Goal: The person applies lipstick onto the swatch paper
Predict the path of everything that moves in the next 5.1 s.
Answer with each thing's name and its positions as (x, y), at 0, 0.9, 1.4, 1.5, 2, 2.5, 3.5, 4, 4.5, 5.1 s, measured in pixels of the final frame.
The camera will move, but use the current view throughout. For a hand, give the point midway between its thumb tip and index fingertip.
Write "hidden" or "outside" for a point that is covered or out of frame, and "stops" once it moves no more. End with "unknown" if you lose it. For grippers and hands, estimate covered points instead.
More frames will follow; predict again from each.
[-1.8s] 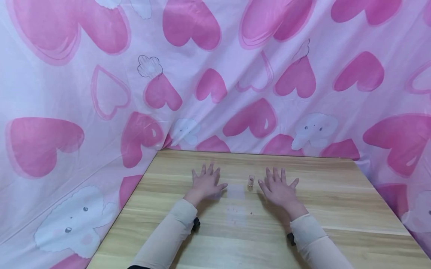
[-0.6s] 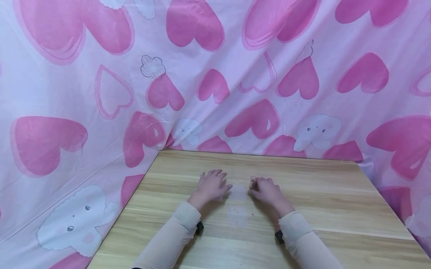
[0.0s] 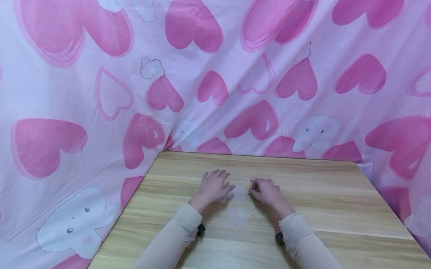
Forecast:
clear lipstick cap: (253, 179) (243, 179) (241, 180) (241, 180) (241, 181) (241, 182) (241, 183) (241, 182) (241, 179) (239, 175)
left hand: (233, 180) (247, 181) (247, 181) (247, 182) (247, 183) (245, 184) (245, 185) (245, 185) (246, 182) (246, 180)

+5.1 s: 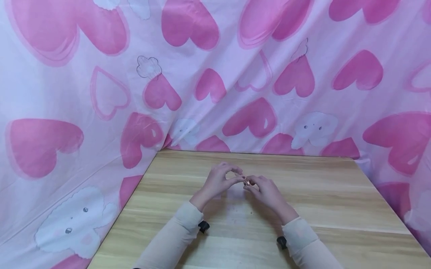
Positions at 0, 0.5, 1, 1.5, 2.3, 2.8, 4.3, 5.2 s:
clear lipstick cap: (238, 173) (236, 168) (236, 166) (243, 167) (246, 169) stops

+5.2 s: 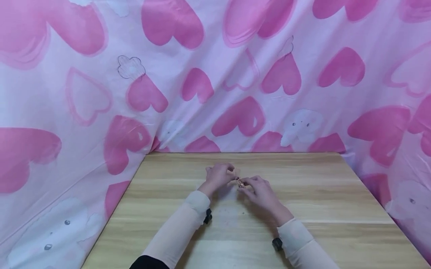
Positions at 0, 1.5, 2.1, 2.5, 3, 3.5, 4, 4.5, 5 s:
rose-gold lipstick tube: (241, 184) (240, 178) (239, 176) (238, 176) (239, 176) (240, 177) (240, 177) (240, 177) (238, 173)

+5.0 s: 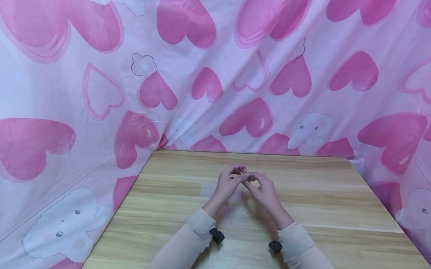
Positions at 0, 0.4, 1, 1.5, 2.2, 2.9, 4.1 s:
left hand: (248, 172) (248, 173) (248, 173) (249, 175) (248, 176) (238, 182) (206, 186)

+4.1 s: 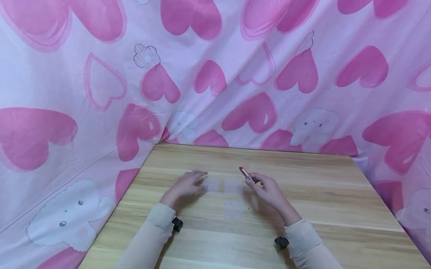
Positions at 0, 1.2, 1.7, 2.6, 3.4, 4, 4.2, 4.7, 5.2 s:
rose-gold lipstick tube: (246, 175) (237, 175) (230, 176) (222, 179) (220, 180) stops
right hand: (246, 179) (238, 181) (232, 182) (224, 184) (221, 183) (219, 183) stops

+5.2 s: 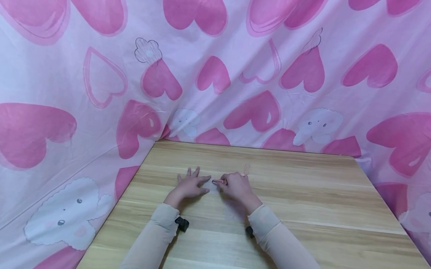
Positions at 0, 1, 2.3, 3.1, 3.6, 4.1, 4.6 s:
rose-gold lipstick tube: (220, 182) (218, 186) (219, 189) (222, 187) (227, 186) (235, 185) (245, 185)
right hand: (219, 184) (218, 188) (219, 192) (221, 191) (226, 189) (235, 188) (245, 188)

